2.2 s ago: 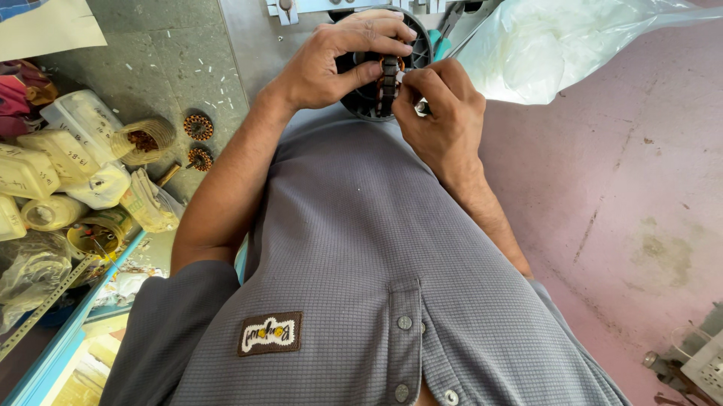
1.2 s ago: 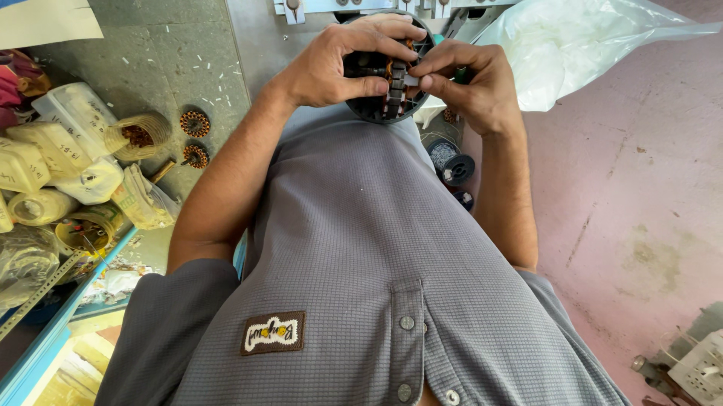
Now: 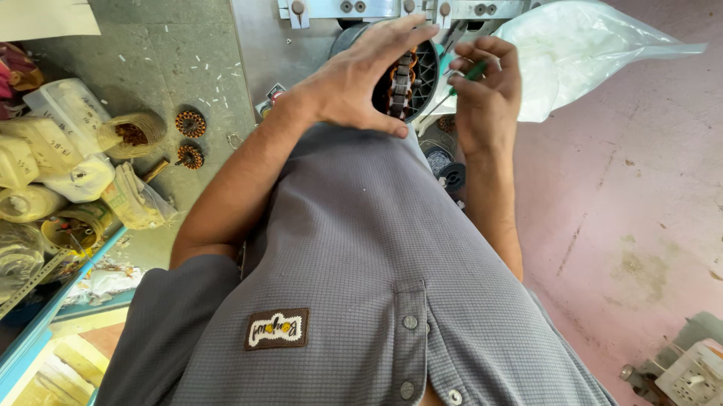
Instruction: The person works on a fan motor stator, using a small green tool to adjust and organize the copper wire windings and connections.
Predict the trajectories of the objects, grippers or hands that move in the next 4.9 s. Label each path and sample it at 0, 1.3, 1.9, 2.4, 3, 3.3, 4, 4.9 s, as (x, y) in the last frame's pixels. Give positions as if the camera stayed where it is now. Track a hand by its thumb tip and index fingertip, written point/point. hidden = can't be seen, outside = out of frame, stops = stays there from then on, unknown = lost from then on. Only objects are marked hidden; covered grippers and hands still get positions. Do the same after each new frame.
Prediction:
copper-wound fan motor stator: (401, 81) (442, 80) (437, 80) (441, 78) (437, 73) (440, 78) (479, 62) (479, 62)
small green-handled screwdriver: (465, 78) (442, 109) (474, 75) (459, 76) hidden hidden (540, 92) (496, 111)
small white insulation strip: hidden hidden hidden hidden hidden hidden (515, 65) (439, 113)
left hand: (400, 131)/(429, 34) (402, 88)/(421, 65) (401, 79)/(422, 65) (407, 88)/(415, 21) (393, 49)/(416, 17) (394, 44)/(418, 20) (422, 74)/(425, 57) (433, 116)/(434, 105)
right hand: (455, 75)/(480, 44) (429, 101)/(462, 113) (450, 73)/(505, 49) (434, 73)/(478, 38) (537, 76)/(532, 68) (528, 74)/(528, 63) (515, 73)/(518, 70) (452, 116)/(457, 109)

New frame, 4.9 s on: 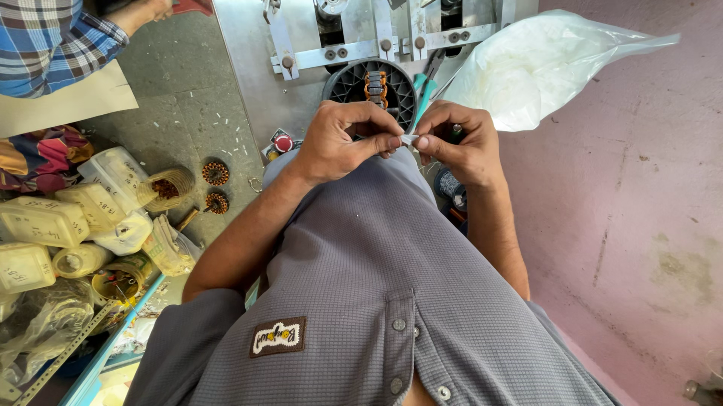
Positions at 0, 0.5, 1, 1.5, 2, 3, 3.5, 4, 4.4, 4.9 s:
copper-wound fan motor stator: (375, 95) (375, 95) (375, 95) (375, 95) (373, 108) (364, 113) (372, 115) (361, 116) stops
small green-handled screwdriver: (456, 131) (445, 130) (433, 130) (422, 129) (427, 127) (406, 136) (430, 99) (430, 100) (423, 103) (453, 98)
small white insulation strip: (406, 139) (395, 116) (392, 121) (386, 124) (391, 114) (387, 112) (393, 112) (394, 115) hidden hidden
small white insulation strip: (411, 139) (413, 106) hidden hidden hidden hidden hidden hidden hidden (403, 100)
left hand: (400, 142)/(399, 133) (388, 119)/(386, 109) (383, 125)/(380, 118) (380, 125)/(375, 118) (374, 116)/(376, 93) (375, 118)/(388, 100) (379, 113)/(392, 100) (379, 130)/(391, 81) (374, 138)/(386, 83) (387, 148)/(383, 97)
right hand: (418, 140)/(422, 133) (420, 105)/(426, 106) (397, 129)/(406, 110) (391, 126)/(398, 120) (398, 116)/(403, 114) (390, 119)/(390, 114) (397, 118)/(401, 109) (394, 114)/(404, 104) (394, 120)/(403, 90) (444, 96)/(471, 81)

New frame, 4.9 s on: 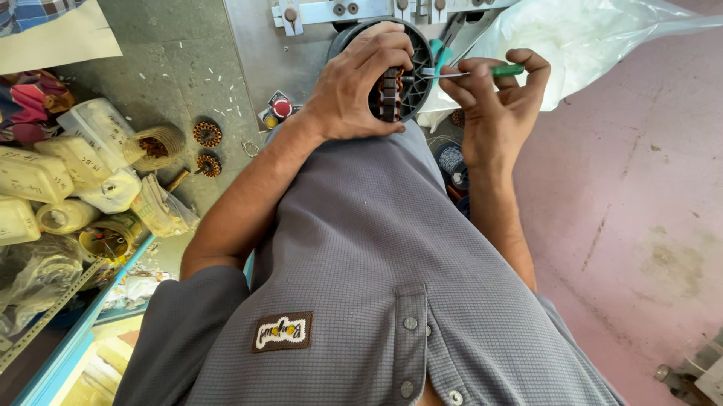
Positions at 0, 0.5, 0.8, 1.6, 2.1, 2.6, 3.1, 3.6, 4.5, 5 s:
copper-wound fan motor stator: (390, 90) (394, 72) (393, 80) (395, 85) (392, 88) (391, 85) (391, 84) (391, 84) (397, 53) (397, 53)
small green-handled screwdriver: (488, 72) (449, 102) (429, 105) (449, 54) (440, 87) (442, 101) (462, 91) (487, 80) (455, 118) (437, 110)
small white insulation strip: (427, 72) (427, 72) (427, 72) (427, 72) (427, 72) (427, 72) (427, 72) (427, 72) (415, 87) (407, 102)
left hand: (404, 123)/(408, 65) (385, 87)/(404, 31) (386, 90)/(403, 60) (388, 86)/(405, 58) (389, 89)/(402, 59) (388, 80)/(400, 54) (387, 76)/(399, 52) (381, 70)/(400, 52) (415, 93)/(407, 79) (398, 100)/(401, 96)
right hand: (478, 69)/(510, 53) (423, 97)/(473, 96) (420, 98)/(452, 108) (427, 62)/(475, 14) (423, 87)/(455, 64) (419, 97)/(467, 81) (447, 85)/(483, 59) (461, 66)/(466, 60) (421, 87)/(432, 84) (414, 101)/(421, 95)

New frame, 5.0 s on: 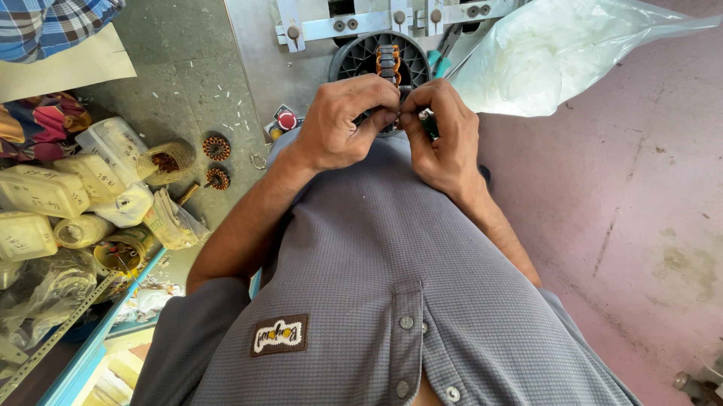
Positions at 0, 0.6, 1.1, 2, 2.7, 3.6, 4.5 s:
copper-wound fan motor stator: (387, 72) (390, 89) (390, 97) (388, 97) (387, 94) (375, 110) (371, 113)
small green-handled screwdriver: (428, 120) (440, 121) (431, 125) (447, 82) (440, 74) (407, 117) (399, 101)
small white insulation strip: (399, 113) (407, 96) (403, 96) (403, 96) hidden hidden hidden
left hand: (391, 112)/(393, 108) (380, 98)/(392, 48) (392, 108)/(406, 73) (387, 109)/(403, 64) (398, 140)/(401, 46) (397, 140)/(396, 53) (391, 141)/(399, 56)
right hand: (406, 112)/(412, 106) (413, 102)/(420, 94) (407, 102)/(414, 98) (408, 100)/(412, 89) (419, 89)/(430, 50) (386, 114)/(415, 93) (382, 103)/(408, 65)

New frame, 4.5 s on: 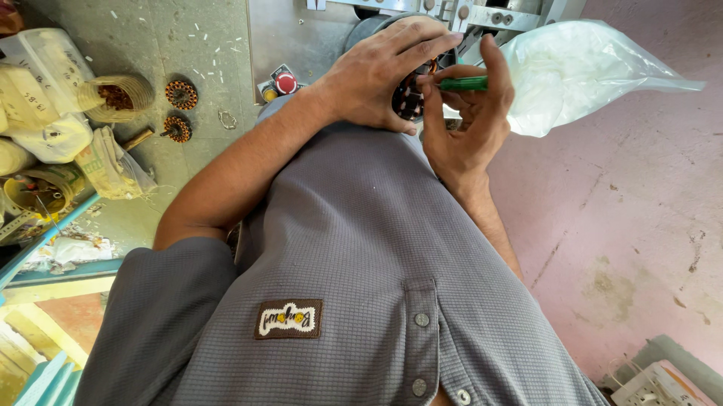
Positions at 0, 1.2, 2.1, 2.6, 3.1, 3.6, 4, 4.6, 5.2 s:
copper-wound fan motor stator: (411, 90) (426, 90) (430, 88) (432, 85) (432, 85) (430, 78) (429, 75) (433, 69) (451, 27)
small green-handled screwdriver: (456, 83) (448, 117) (506, 96) (503, 56) (567, 92) (538, 141) (544, 140) (556, 105) (525, 128)
small white insulation strip: hidden hidden hidden hidden hidden hidden (531, 88) (519, 88) (496, 89)
left hand: (414, 126)/(456, 37) (422, 89)/(444, 68) (429, 78)/(450, 65) (432, 79)/(453, 48) (426, 75)/(452, 46) (405, 63)/(430, 49) (404, 54)/(428, 33) (412, 43)/(426, 31) (489, 92)/(494, 79)
right hand: (430, 82)/(486, 46) (443, 110)/(463, 127) (480, 87)/(542, 75) (473, 62)/(528, 26) (555, 83)/(558, 73) (532, 86)/(536, 83) (526, 89)/(531, 77) (558, 85)/(562, 88) (500, 96)/(514, 83)

